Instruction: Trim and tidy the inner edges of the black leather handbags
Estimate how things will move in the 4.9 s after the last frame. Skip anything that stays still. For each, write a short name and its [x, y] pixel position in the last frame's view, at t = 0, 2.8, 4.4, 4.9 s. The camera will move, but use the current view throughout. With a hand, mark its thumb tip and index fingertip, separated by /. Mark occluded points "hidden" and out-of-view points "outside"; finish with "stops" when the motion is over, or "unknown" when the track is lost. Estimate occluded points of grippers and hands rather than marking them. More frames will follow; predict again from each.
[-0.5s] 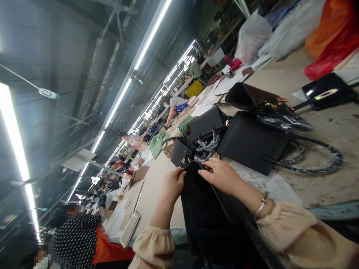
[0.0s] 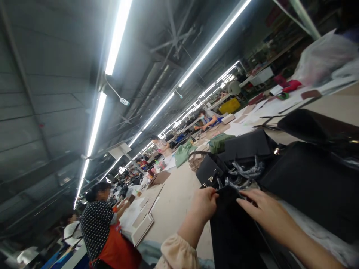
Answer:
open black leather handbag: [238, 233] [235, 256] [197, 235] [240, 242]
left hand: [215, 196]/[217, 199] [213, 204]/[212, 207] unknown
right hand: [240, 199]/[237, 193] [237, 206]/[233, 202] [242, 225]/[228, 237] outside/[242, 222]

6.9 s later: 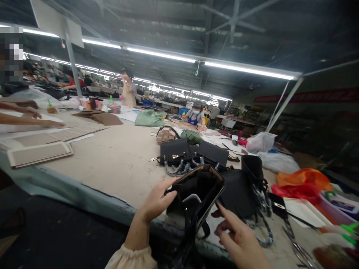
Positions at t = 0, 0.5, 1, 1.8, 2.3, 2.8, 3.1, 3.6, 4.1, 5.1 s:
open black leather handbag: [194, 200] [192, 204] [194, 203] [199, 206] [201, 206] [202, 205] [201, 205] [201, 206] [200, 205] [191, 217]
left hand: [177, 194]/[181, 179] [181, 190]/[183, 181] [182, 191]/[185, 182] [185, 185]/[188, 182] [185, 184]/[188, 184] [188, 185]/[190, 181] [187, 183]/[189, 182] [186, 183]/[187, 184] [185, 183]/[186, 185] [173, 189]/[174, 191]
right hand: [219, 227]/[214, 202] [188, 188]/[185, 180] [185, 183]/[185, 186] [190, 185]/[193, 186] [191, 180]/[194, 184] [191, 180]/[195, 184] [195, 181]/[197, 183] [198, 178]/[200, 181] [197, 177]/[201, 180] [186, 182]/[190, 185]

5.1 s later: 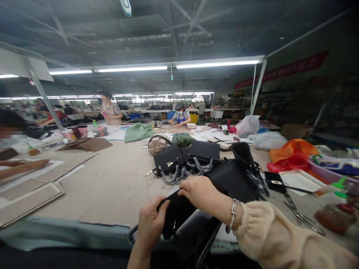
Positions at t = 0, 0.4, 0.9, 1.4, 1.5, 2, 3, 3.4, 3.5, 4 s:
open black leather handbag: [191, 224] [185, 228] [189, 227] [193, 220] [193, 220] [195, 220] [198, 221] [198, 218] stops
left hand: [168, 201]/[170, 203] [167, 195]/[169, 202] [172, 192]/[173, 195] [174, 187]/[173, 194] [174, 188]/[173, 194] [175, 190]/[173, 198] [184, 183]/[184, 188] stops
right hand: [180, 191]/[184, 192] [174, 191]/[178, 191] [183, 186]/[182, 185] [192, 183]/[192, 176] [192, 181]/[192, 175] [192, 180]/[193, 180] [195, 181]/[196, 179] [201, 178]/[200, 179] stops

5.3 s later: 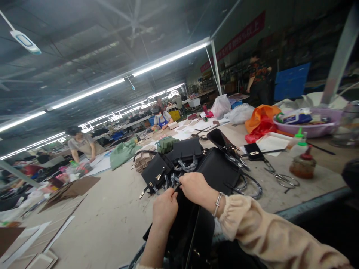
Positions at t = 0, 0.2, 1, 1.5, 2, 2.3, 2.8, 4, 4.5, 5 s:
open black leather handbag: [190, 228] [189, 228] [193, 226] [186, 236] [187, 236] [183, 232] [193, 237] [188, 222] [187, 213] [187, 216]
left hand: [174, 193]/[175, 197] [176, 190]/[176, 189] [179, 186]/[177, 190] [158, 200]/[161, 207] [159, 202]/[158, 220] [165, 231]/[160, 260] [177, 240]/outside [179, 198]/[181, 201] [178, 193]/[179, 199] [177, 195]/[178, 200]
right hand: [182, 186]/[183, 186] [182, 185]/[182, 185] outside/[179, 267] [214, 263]/[203, 252] [221, 244]/[213, 242] [219, 243]/[212, 241] [219, 219]/[206, 198] [191, 198]/[187, 190] [189, 191]/[188, 191] [190, 192]/[190, 194]

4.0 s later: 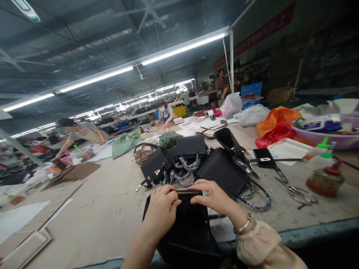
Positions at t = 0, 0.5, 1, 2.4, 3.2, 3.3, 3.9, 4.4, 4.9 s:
open black leather handbag: [184, 228] [184, 218] [184, 222] [181, 222] [178, 224] [178, 224] [178, 225] [176, 225] [176, 231]
left hand: [177, 199]/[178, 203] [176, 194]/[177, 200] [175, 195]/[176, 202] [169, 197]/[170, 201] [168, 194]/[166, 200] [168, 194]/[166, 200] [167, 195]/[166, 202] [166, 198]/[166, 204] [166, 201]/[167, 207]
right hand: [191, 202]/[187, 192] [189, 193]/[187, 192] [190, 195]/[190, 196] [187, 193]/[189, 200] [188, 192]/[190, 198] [187, 192]/[190, 197] [185, 196]/[182, 187] [182, 195]/[183, 199] [176, 203]/[174, 198]

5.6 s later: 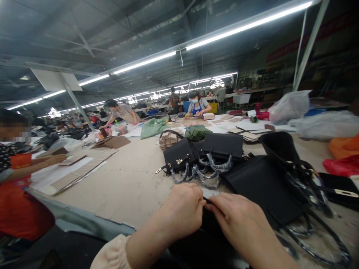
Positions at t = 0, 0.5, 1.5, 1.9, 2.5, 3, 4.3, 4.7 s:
open black leather handbag: [205, 241] [208, 238] [208, 239] [208, 242] [209, 246] [218, 244] stops
left hand: [201, 201]/[200, 208] [195, 204]/[193, 207] [191, 193]/[189, 200] [193, 196]/[191, 204] [180, 205]/[190, 200] [198, 197]/[198, 203] stops
right hand: [210, 206]/[210, 207] [212, 201]/[214, 206] [208, 203]/[211, 207] [207, 201]/[207, 209] [217, 209]/[218, 218] [223, 205]/[224, 213] [215, 200]/[213, 203] [212, 198]/[212, 203]

